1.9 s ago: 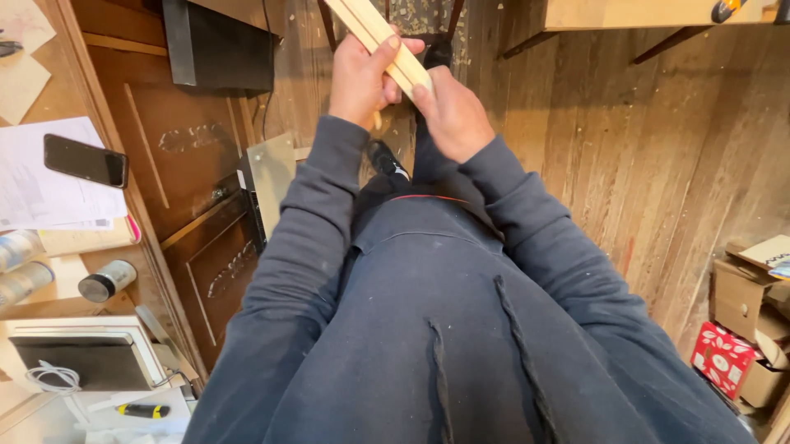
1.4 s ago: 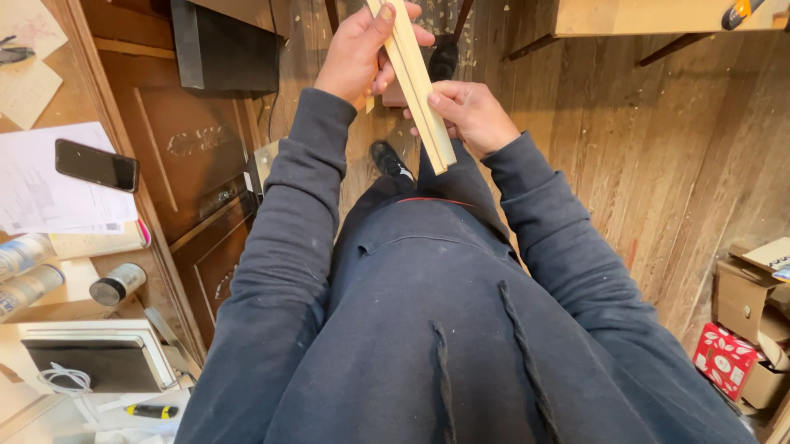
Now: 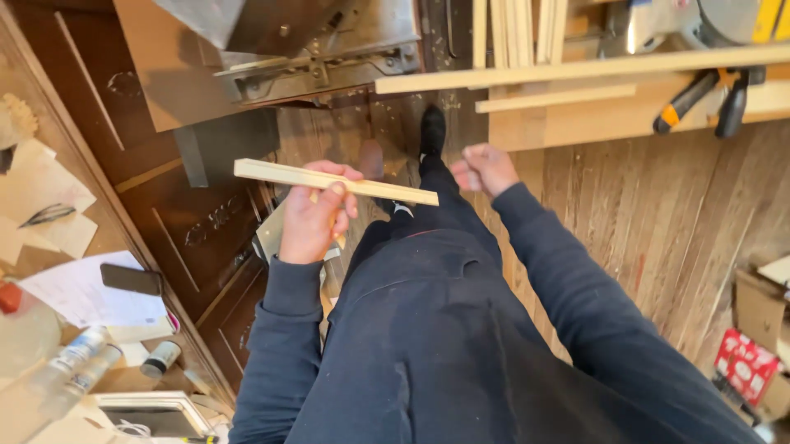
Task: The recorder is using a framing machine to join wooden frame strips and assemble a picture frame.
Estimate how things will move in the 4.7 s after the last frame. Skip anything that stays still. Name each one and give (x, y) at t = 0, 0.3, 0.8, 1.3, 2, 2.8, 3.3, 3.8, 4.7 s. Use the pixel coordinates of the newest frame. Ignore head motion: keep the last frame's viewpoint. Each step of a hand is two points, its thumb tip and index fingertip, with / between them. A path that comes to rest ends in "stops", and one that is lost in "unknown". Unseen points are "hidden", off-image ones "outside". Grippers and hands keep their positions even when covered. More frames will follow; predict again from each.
short mitred wooden frame strip: (336, 183) (328, 179) (434, 144) (413, 133) (310, 152) (337, 141) (321, 138) (297, 143) (318, 142)
long wooden frame strip: (586, 69) (586, 69) (586, 69) (586, 69) (530, 92) (450, 121) (495, 122) (495, 129) (467, 128)
left hand: (331, 176)/(337, 168) (343, 182)/(337, 169) (440, 163)/(419, 151) (430, 164)/(429, 150) (294, 183)/(285, 175) (310, 169)/(310, 161) (302, 167)/(287, 173) (296, 171)/(285, 166) (286, 165)/(299, 155)
right hand: (476, 142)/(470, 150) (506, 107)/(509, 110) (419, 190)/(411, 169) (436, 183)/(436, 165) (501, 100)/(514, 95) (409, 148)/(409, 138) (438, 149)/(447, 141) (446, 154)/(455, 147) (457, 146)/(464, 141)

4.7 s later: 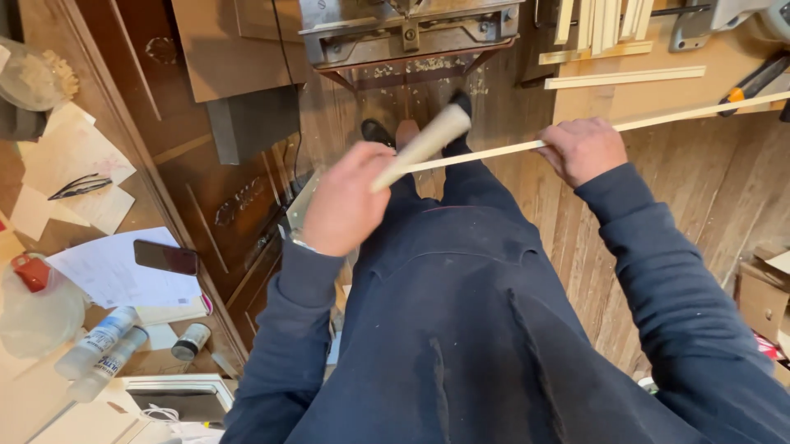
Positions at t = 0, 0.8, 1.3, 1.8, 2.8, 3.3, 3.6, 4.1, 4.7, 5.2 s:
short mitred wooden frame strip: (417, 150) (444, 158) (398, 167) (404, 180) (344, 111) outside outside outside (299, 124) (235, 66)
long wooden frame strip: (574, 137) (647, 76) (613, 103) (522, 147) (558, 75) outside outside outside outside outside
small wooden offcut: hidden (357, 234) hidden hidden hidden hidden hidden hidden (345, 164) (265, 143)
left hand: (380, 175)/(395, 164) (411, 182)/(418, 157) (400, 179)/(399, 171) (389, 197)/(392, 186) (330, 115)/(336, 98) (298, 29)/(296, 14) (307, 16)/(304, 4) (307, 22)/(301, 8) (280, 113)/(305, 114) (263, 90)/(229, 70)
right hand: (538, 148)/(547, 143) (552, 185)/(553, 179) (412, 96)/(392, 79) (385, 28)/(378, 5) (606, 92)/(610, 87) outside outside (515, 11)/outside (520, 15)/outside (521, 17)/outside

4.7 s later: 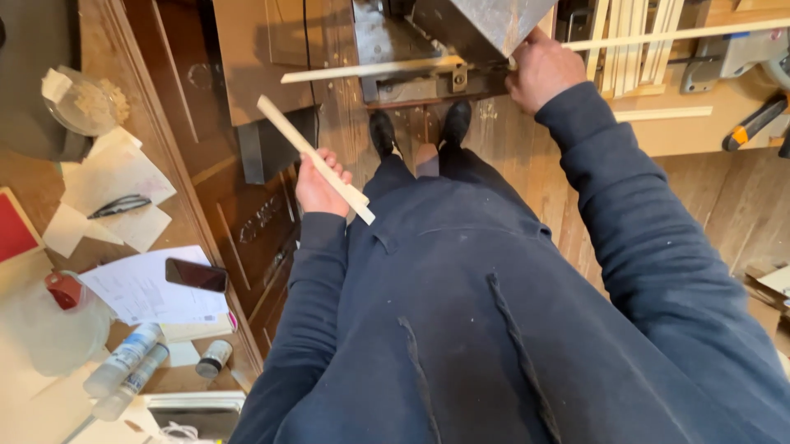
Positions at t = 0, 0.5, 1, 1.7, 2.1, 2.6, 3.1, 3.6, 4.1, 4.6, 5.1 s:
short mitred wooden frame strip: (316, 160) (268, 116) (147, 124) (316, 106) (373, 61) (367, 60) (364, 57) (356, 64) (350, 61) (345, 66) (352, 69)
long wooden frame strip: (568, 46) (566, 50) (566, 47) (569, 45) (566, 38) (547, 35) (539, 31) (494, 50) (482, 54) stops
small wooden offcut: (357, 196) (290, 181) (241, 164) (291, 115) (316, 91) (320, 101) (328, 109) (322, 112) (317, 114) (320, 104) (322, 107)
left hand: (300, 151)/(322, 152) (291, 136)/(263, 119) (178, 128)/(153, 98) (311, 106)/(314, 98) (385, 62)/(389, 53) (394, 70)/(393, 54) (386, 64)/(386, 50) (356, 80)/(351, 70) (274, 83)/(263, 64) (276, 80)/(269, 69) (280, 83)/(273, 73)
right hand: (514, 77)/(519, 62) (514, 77)/(524, 62) (514, 76)/(525, 66) (515, 74)/(523, 59) (514, 71)/(522, 60) (485, 76)/(494, 68) (473, 88)/(459, 44) (428, 85)/(418, 48) (437, 100)/(411, 46) (431, 93)/(410, 60) (431, 95)/(410, 62)

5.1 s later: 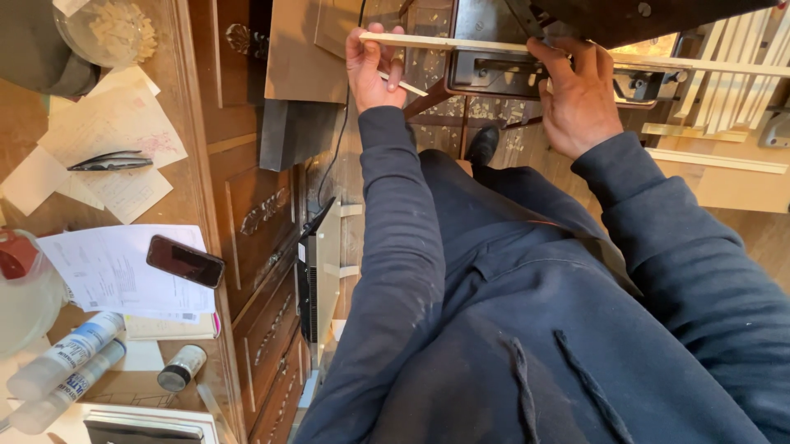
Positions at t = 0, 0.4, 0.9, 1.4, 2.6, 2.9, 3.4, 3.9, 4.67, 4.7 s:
short mitred wooden frame strip: (457, 44) (461, 42) (459, 36) (478, 29) (479, 6) outside outside outside outside outside
long wooden frame strip: (617, 58) (630, 52) (630, 45) (681, 41) (742, 11) (742, 2) (735, 14) outside outside outside
small wooden offcut: (402, 84) (405, 83) (406, 77) (381, 93) hidden hidden hidden hidden hidden hidden
left hand: (365, 46)/(359, 35) (366, 44)/(363, 34) (361, 42)/(359, 33) (377, 81)/(378, 73) (515, 0)/outside outside outside outside outside outside
right hand: (544, 89)/(535, 46) (549, 86)/(542, 36) (548, 85)/(542, 32) (565, 88)/(558, 29) (743, 9)/(731, 11) (738, 11)/(726, 9) (720, 33)/(716, 21) (566, 58)/(571, 10) (495, 135)/(487, 128) (492, 133)/(484, 125)

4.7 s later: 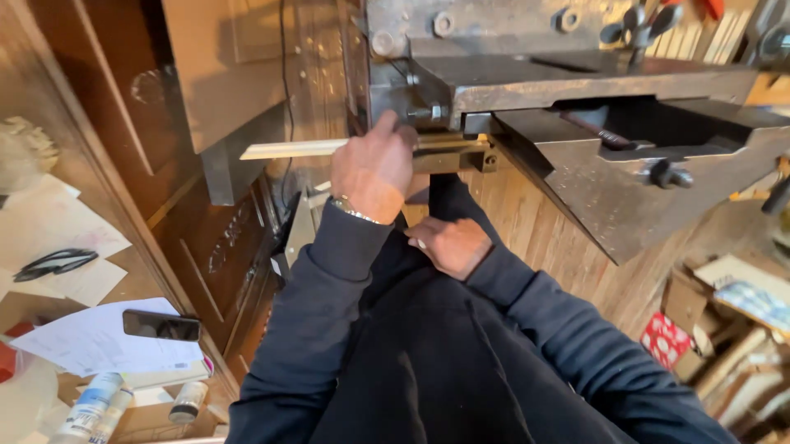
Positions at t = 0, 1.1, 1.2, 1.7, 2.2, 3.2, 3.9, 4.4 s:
short mitred wooden frame strip: (362, 148) (372, 151) (369, 157) (369, 162) (371, 168) (370, 162) stops
long wooden frame strip: (469, 143) (756, 151) (749, 153) (723, 161) (723, 173) (739, 168) (727, 164) (710, 160)
small wooden offcut: hidden (401, 284) (409, 315) (422, 151) (406, 138) hidden hidden hidden
left hand: (403, 146)/(409, 143) (389, 214)/(407, 207) (393, 247)/(417, 240) (356, 239)/(363, 233) (384, 130)/(391, 115) (381, 143)/(391, 137) (410, 149)/(419, 136) (409, 150)/(421, 136)
right hand: (417, 246)/(410, 235) (428, 196)/(428, 159) (428, 198)/(427, 159) (427, 204)/(423, 166) (428, 210)/(424, 172) (433, 213)/(426, 167) (435, 213)/(428, 166) (440, 214)/(429, 166)

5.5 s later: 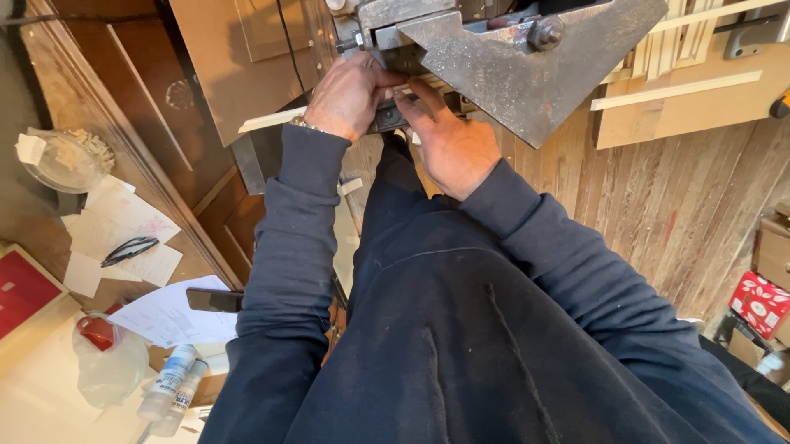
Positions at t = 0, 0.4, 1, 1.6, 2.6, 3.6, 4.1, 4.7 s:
long wooden frame strip: (673, 23) (648, 36) (654, 41) (673, 40) (654, 42) (658, 33) stops
right hand: (421, 143)/(401, 96) (458, 175)/(462, 163) (583, 78)/(579, 69) (561, 62)/(563, 41) (554, 74)/(558, 46) (552, 69)/(557, 41) (554, 68)/(559, 44) (553, 65)/(559, 37)

